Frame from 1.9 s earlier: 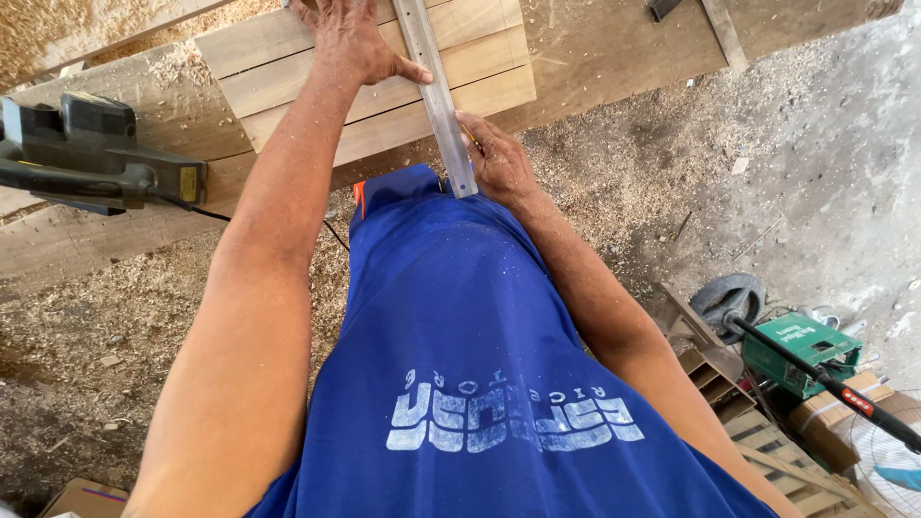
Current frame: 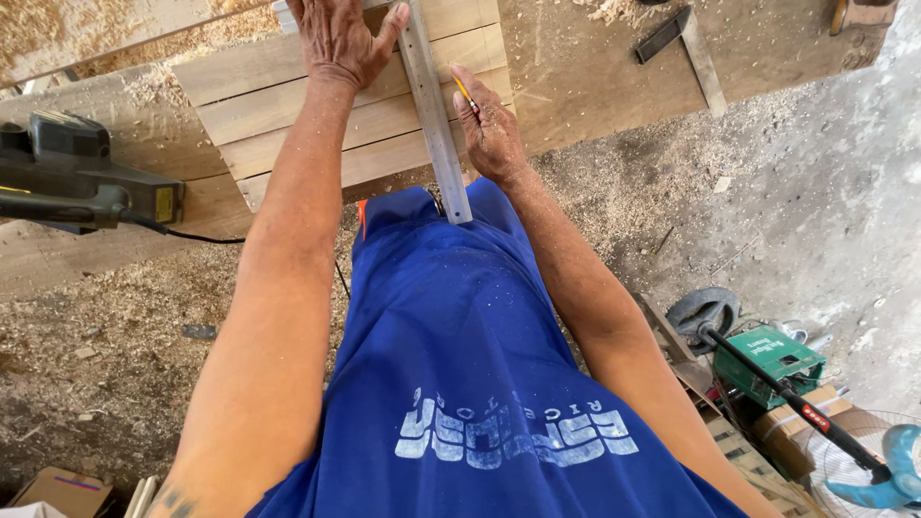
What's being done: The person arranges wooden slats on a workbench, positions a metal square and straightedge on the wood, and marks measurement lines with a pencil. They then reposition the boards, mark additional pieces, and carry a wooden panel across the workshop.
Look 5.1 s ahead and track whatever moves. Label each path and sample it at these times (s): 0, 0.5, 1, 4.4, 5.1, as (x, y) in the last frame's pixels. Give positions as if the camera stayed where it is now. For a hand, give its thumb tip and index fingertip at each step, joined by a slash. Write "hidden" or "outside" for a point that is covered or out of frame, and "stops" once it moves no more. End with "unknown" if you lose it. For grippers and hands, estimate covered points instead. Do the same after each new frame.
large silver metal square: hidden hidden hidden (433, 92) (499, 63)
yellow pencil: (463, 91) (457, 84) (452, 75) (477, 159) (514, 116)
right hand: (458, 97)/(457, 67) (453, 96)/(450, 63) (445, 81)/(442, 51) (463, 148)/(459, 131) (482, 129)/(515, 103)

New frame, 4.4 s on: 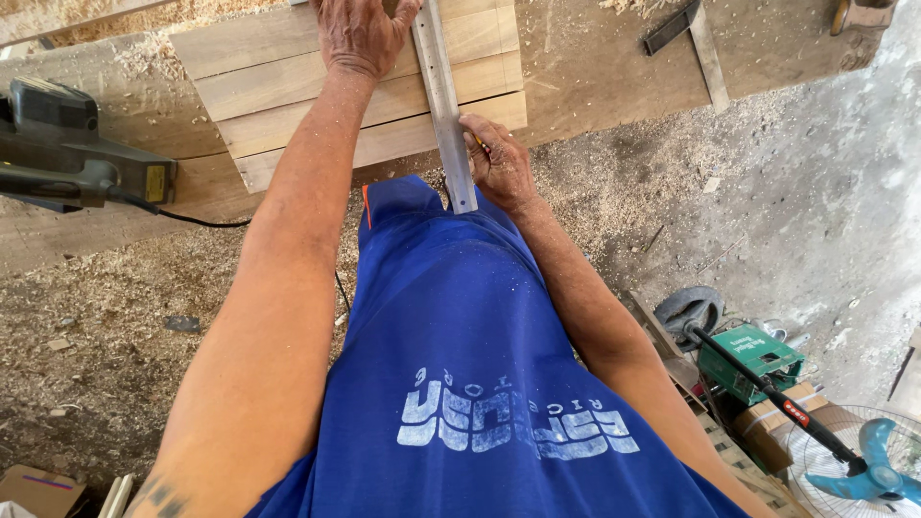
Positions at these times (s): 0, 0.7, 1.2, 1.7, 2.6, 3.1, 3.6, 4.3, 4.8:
large silver metal square: (436, 75) (503, 48) (597, 52) (611, 31) (592, 56) stops
yellow pencil: (479, 145) (517, 103) (592, 102) (604, 60) (513, 67) (514, 92) (499, 150) (489, 161) (498, 160)
short wooden slat: (371, 104) (371, 104) (371, 104) (371, 104) (362, 110) (350, 95) (358, 100) (367, 102) (368, 100)
short wooden slat: (381, 142) (381, 142) (381, 142) (381, 142) (374, 143) (355, 132) (367, 136) (374, 140) (376, 136)
right hand: (466, 133)/(462, 115) (484, 115)/(518, 90) (572, 97)/(594, 91) (593, 49)/(604, 51) (491, 43)/(505, 51) (508, 70)/(505, 86) (521, 130)/(508, 133) (489, 144)/(496, 145) (505, 137)/(509, 142)

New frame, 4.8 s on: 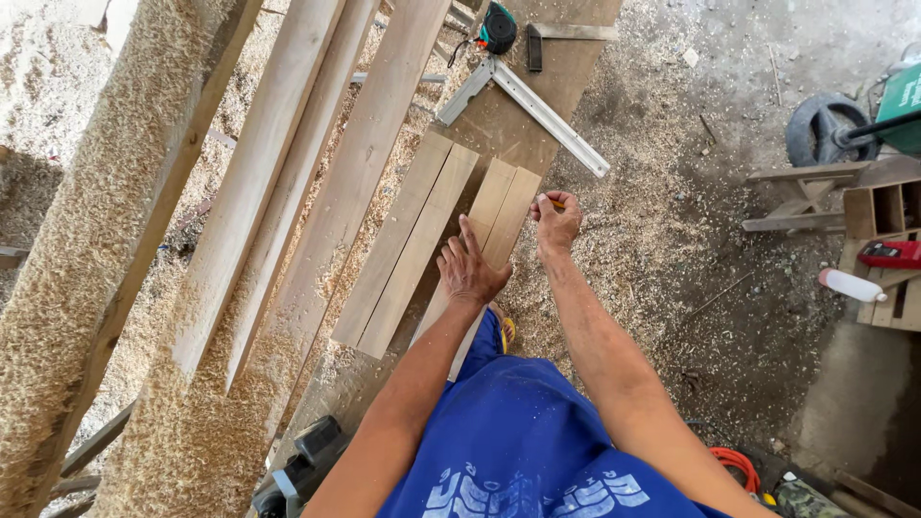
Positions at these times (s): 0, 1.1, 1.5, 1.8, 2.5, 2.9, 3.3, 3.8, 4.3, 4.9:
yellow pencil: (554, 203) (550, 200) (551, 194) (548, 200) (550, 196) (537, 218) (544, 224) (524, 168) (467, 166) (476, 144)
short wooden slat: (460, 255) (459, 256) (459, 255) (459, 254) (457, 256) (455, 257) (456, 258) (456, 255) (457, 264) (484, 224)
short wooden slat: (484, 266) (484, 269) (483, 266) (483, 267) (482, 268) (480, 268) (480, 270) (478, 267) (478, 277) (502, 239)
left hand: (510, 268)/(457, 214) (507, 273)/(454, 220) (507, 270)/(454, 215) (506, 269)/(454, 215) (508, 269)/(455, 214) (509, 267)/(455, 214) (508, 269)/(454, 215) (508, 266)/(452, 215) (504, 267)/(453, 227) (524, 241)/(472, 197)
right hand: (542, 189)/(547, 188) (537, 184)/(545, 184) (535, 179)/(544, 179) (531, 189)/(540, 189) (533, 186)/(542, 187) (523, 210)/(533, 212) (528, 218)/(537, 217) (512, 168)/(518, 165) (462, 177)/(464, 168) (480, 162)/(475, 156)

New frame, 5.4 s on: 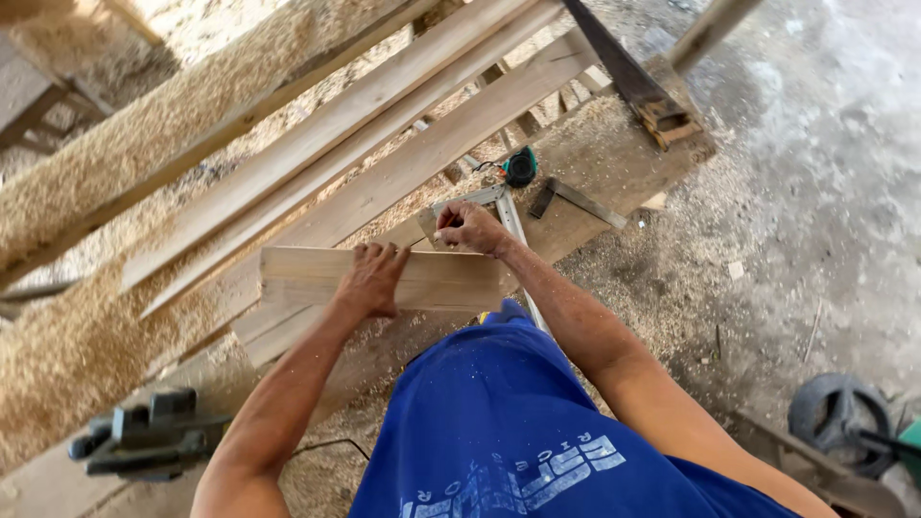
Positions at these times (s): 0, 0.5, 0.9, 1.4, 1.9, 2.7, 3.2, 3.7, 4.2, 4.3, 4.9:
yellow pencil: (452, 222) (434, 239) (431, 252) (422, 256) (461, 287) (477, 275) (491, 287) (482, 286) (469, 269) (448, 267) (459, 251)
short wooden slat: (381, 266) (374, 247) (366, 243) (369, 242) (369, 244) (372, 247) (364, 261) (354, 267) (316, 253) (310, 254) (314, 280)
short wooden slat: (381, 292) (353, 271) (349, 269) (352, 269) (349, 269) (350, 269) (356, 288) (364, 294) (336, 272) (333, 270) (328, 304)
left hand: (394, 316)/(406, 245) (354, 285)/(393, 246) (361, 289)/(390, 238) (361, 290)/(395, 237) (362, 297)/(393, 239) (358, 291)/(392, 234) (367, 312)/(386, 244) (380, 314)/(376, 236) (347, 293)/(321, 218) (342, 292)/(305, 219) (344, 317)/(335, 246)
right hand: (437, 236)/(442, 232) (423, 251)/(428, 246) (419, 262)/(426, 256) (413, 265)/(421, 258) (450, 299)/(458, 293) (462, 287)/(470, 283) (472, 285)/(479, 290) (467, 281)/(472, 285) (453, 266)/(459, 270) (433, 264)/(439, 269) (446, 243)/(451, 246)

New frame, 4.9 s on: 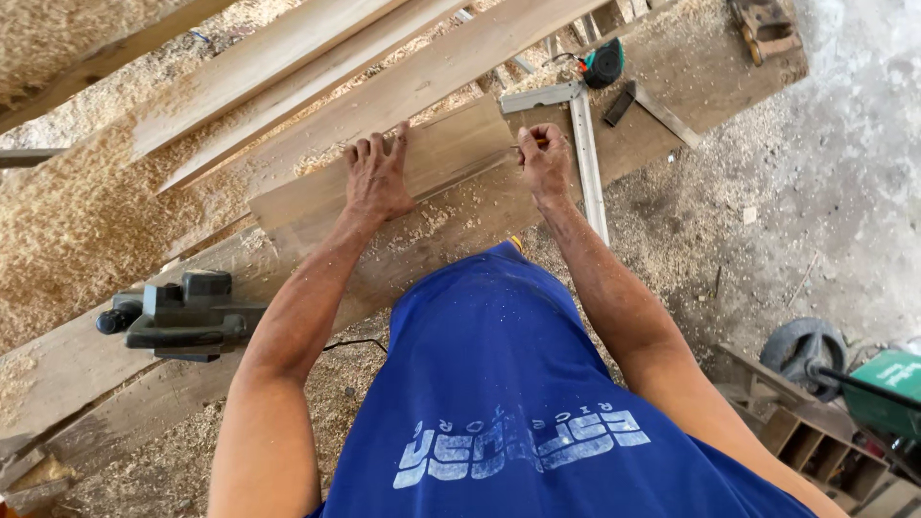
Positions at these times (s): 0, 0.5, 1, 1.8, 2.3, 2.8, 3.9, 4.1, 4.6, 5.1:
yellow pencil: (534, 142) (529, 132) (520, 162) (527, 162) (520, 135) (474, 149) (467, 150) (469, 149) (469, 152) (506, 129)
short wooden slat: (374, 157) (383, 157) (393, 176) (401, 197) (391, 188) (383, 176) (381, 170) stops
short wooden slat: (386, 186) (388, 189) (402, 225) (426, 254) stops
left hand: (402, 203)/(400, 120) (416, 211)/(402, 122) (426, 206)/(422, 144) (422, 222)/(404, 158) (417, 206)/(399, 149) (422, 192)/(396, 155) stops
right hand: (522, 132)/(525, 136) (521, 136)/(547, 93) (501, 162)/(512, 167) (498, 166)/(518, 137) (504, 130)/(512, 146) (460, 150)/(462, 150) (452, 145)/(458, 138) (452, 144)/(459, 138) (455, 148)/(460, 142) (492, 123)/(496, 119)

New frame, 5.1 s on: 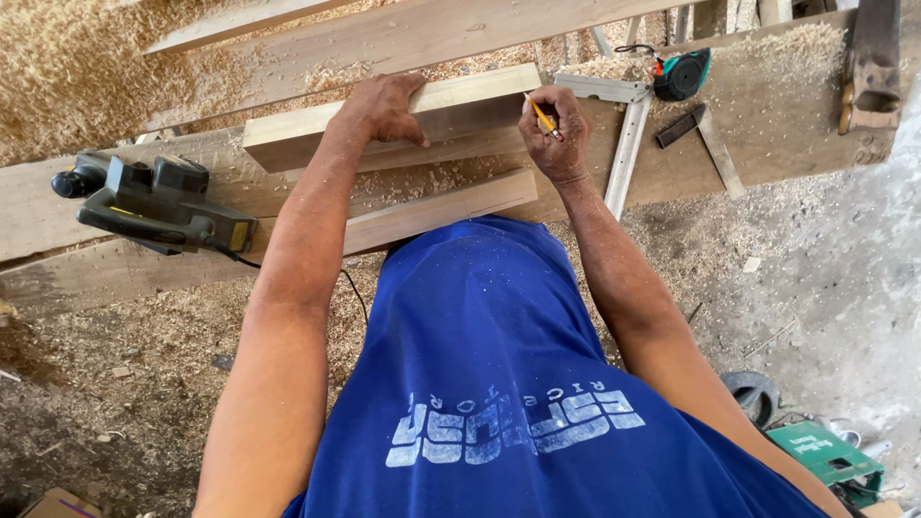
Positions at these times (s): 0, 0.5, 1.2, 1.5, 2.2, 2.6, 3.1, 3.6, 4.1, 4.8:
yellow pencil: (543, 117) (542, 118) (544, 115) (553, 127) hidden hidden hidden (537, 105) (496, 96) (493, 102)
short wooden slat: (393, 117) (394, 116) (394, 116) (394, 119) (397, 161) stops
short wooden slat: (417, 216) (417, 216) (417, 216) (417, 216) (417, 217) (416, 218) (392, 145) (393, 127) (378, 131) (374, 133)
left hand: (425, 149)/(416, 99) (424, 150)/(414, 100) (424, 150)/(413, 105) (425, 149)/(412, 105) (445, 168)/(442, 145) (413, 241)/(414, 197) (371, 166)/(384, 118) (441, 170)/(414, 74) (441, 148)/(431, 82) (442, 149)/(429, 80)
right hand: (530, 104)/(535, 101) (529, 103)/(535, 99) (527, 106)/(535, 103) (537, 117)/(540, 117) (532, 211)/(514, 167) (527, 211)/(515, 177) (531, 138)/(532, 99) (545, 77)/(534, 91) (474, 104)/(490, 104) (475, 112)/(491, 109)

